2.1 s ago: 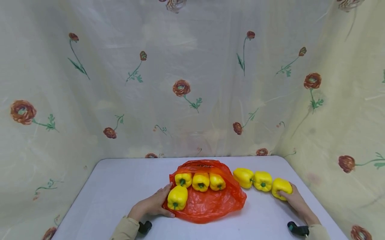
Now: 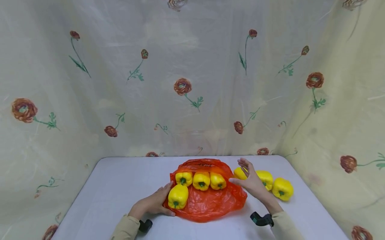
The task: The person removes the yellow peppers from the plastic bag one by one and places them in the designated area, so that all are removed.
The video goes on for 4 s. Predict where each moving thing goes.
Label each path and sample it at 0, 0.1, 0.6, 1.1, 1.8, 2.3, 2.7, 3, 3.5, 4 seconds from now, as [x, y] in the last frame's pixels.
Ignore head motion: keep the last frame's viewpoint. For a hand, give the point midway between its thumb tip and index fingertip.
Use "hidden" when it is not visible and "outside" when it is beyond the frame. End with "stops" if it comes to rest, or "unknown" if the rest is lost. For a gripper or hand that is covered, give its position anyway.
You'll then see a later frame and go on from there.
yellow bell pepper: [178, 197] [178, 197] [178, 197] [178, 197] [179, 197] [180, 193] [190, 188] [202, 187] [230, 188] [255, 192]
right hand: [236, 165] [228, 167] [200, 177] [188, 184] [185, 189] [188, 185] [196, 179] [208, 179] [233, 181] [256, 184]

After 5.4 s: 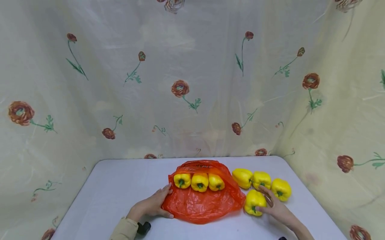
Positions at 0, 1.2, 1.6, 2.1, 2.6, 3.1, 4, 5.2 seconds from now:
yellow bell pepper: [216, 182] [216, 182] [216, 182] [215, 179] [213, 188] [212, 195] [211, 198] [210, 198]
yellow bell pepper: [200, 182] [200, 182] [200, 182] [200, 182] [196, 190] [193, 194] stops
right hand: [256, 190] [230, 173] [218, 173] [217, 163] [217, 172] [221, 182] [225, 172] [213, 181]

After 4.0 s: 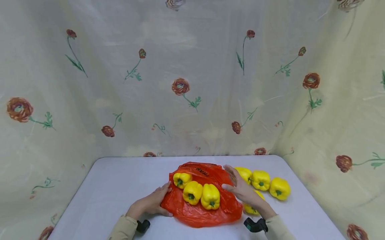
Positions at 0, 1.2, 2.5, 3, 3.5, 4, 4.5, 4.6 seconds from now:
yellow bell pepper: [211, 197] [210, 196] [212, 193] [220, 185] [238, 183] [259, 185] [272, 192] [274, 193]
right hand: [225, 170] [213, 180] [213, 185] [222, 177] [238, 176] [258, 178] [270, 183] [272, 184]

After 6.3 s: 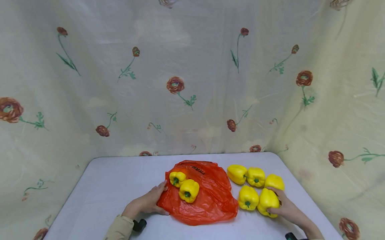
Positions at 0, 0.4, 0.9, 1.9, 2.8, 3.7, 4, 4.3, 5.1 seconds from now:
right hand: [265, 193] [264, 191] [264, 188] [262, 178] [229, 167] [200, 178] [197, 180] [195, 183] [195, 185]

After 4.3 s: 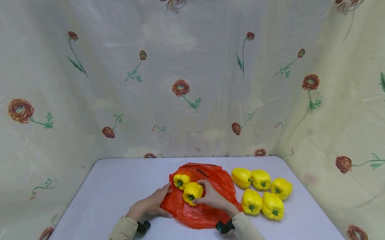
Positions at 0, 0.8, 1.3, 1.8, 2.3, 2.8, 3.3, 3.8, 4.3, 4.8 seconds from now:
yellow bell pepper: [193, 193] [193, 194] [194, 194] [196, 192] [205, 192] [227, 193] [252, 193] [277, 193] [292, 195] [295, 200]
right hand: [199, 186] [198, 188] [199, 187] [202, 185] [210, 185] [230, 186] [254, 186] [278, 185] [292, 187] [296, 191]

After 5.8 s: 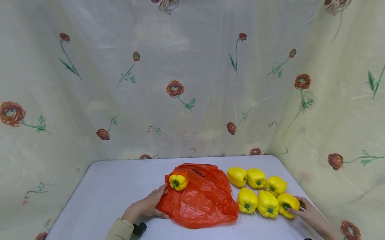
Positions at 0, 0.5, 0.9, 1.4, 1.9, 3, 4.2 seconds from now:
right hand: [287, 197] [289, 193] [293, 190] [282, 171] [235, 168] [188, 171] [200, 185]

